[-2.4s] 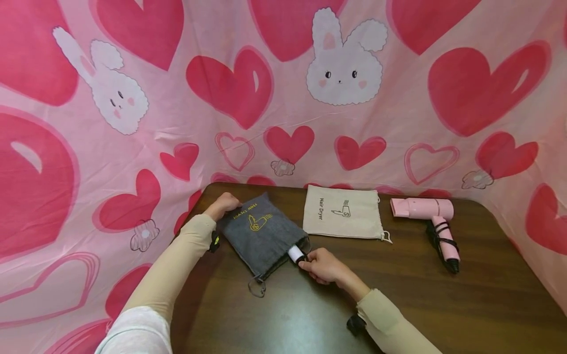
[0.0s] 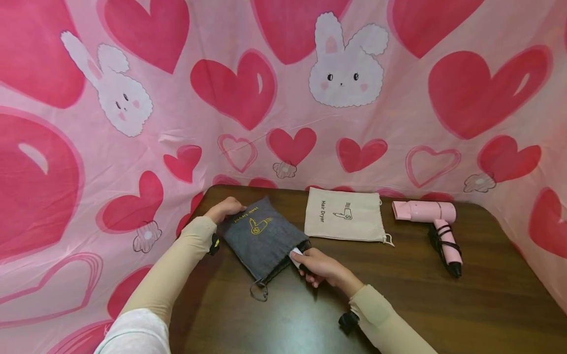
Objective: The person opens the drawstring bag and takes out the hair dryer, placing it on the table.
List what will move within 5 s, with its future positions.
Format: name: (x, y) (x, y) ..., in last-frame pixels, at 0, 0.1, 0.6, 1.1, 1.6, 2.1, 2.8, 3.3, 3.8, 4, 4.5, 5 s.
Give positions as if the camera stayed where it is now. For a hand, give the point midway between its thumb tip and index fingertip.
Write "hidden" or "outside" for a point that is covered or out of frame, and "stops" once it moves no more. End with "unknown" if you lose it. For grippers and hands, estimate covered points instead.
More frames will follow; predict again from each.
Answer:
white hair dryer: (295, 254) (295, 254) (296, 252) (295, 250) (294, 249) (294, 249) (294, 248) (294, 247) (294, 245) stops

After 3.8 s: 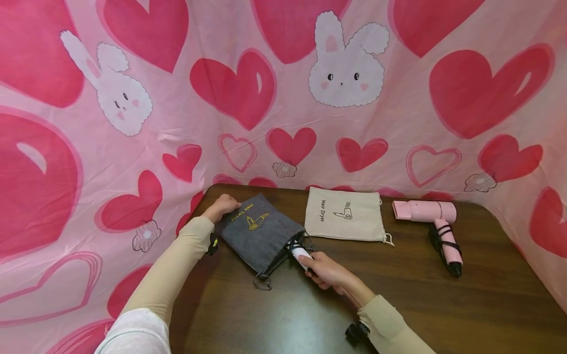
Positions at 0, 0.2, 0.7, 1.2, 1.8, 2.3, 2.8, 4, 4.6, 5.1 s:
left hand: (238, 207) (238, 207) (237, 207) (235, 206) (234, 205) (234, 205) (234, 206) (233, 207) (231, 205) (227, 204)
right hand: (300, 266) (300, 265) (302, 266) (304, 266) (305, 265) (307, 266) (308, 266) stops

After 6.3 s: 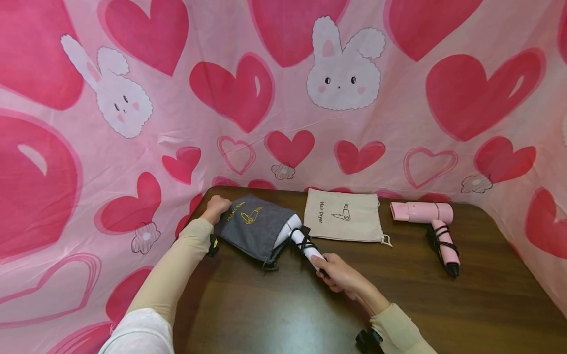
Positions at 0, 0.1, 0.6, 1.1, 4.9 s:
white hair dryer: (297, 236) (297, 236) (298, 235) (298, 235) (312, 227)
right hand: (312, 265) (312, 265) (313, 265) (314, 264) (329, 261)

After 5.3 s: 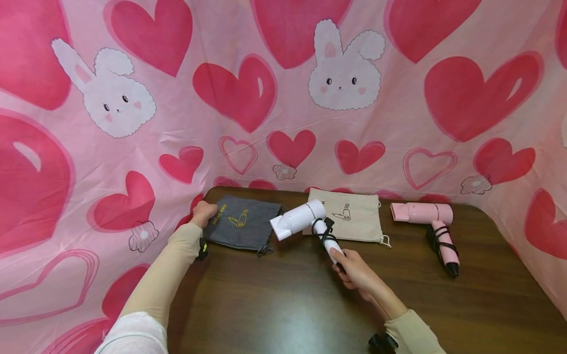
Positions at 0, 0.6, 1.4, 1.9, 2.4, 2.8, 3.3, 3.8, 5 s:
dark gray drawstring bag: hidden (243, 223) (242, 223) (248, 219) (254, 215) (256, 215) stops
white hair dryer: (315, 224) (323, 222) (334, 224) (338, 224) (345, 224) (351, 226) (361, 227) (367, 232) (369, 237)
right hand: (333, 257) (339, 256) (348, 258) (352, 258) (358, 259) (363, 261) (368, 264) (373, 269) (376, 275)

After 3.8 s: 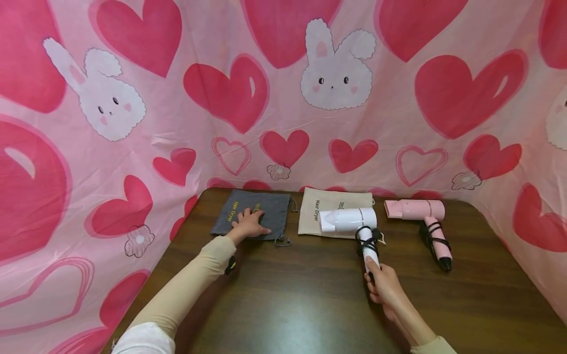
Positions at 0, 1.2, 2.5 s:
left hand: (265, 222) (244, 216) (250, 219)
right hand: (369, 266) (371, 272) (374, 278)

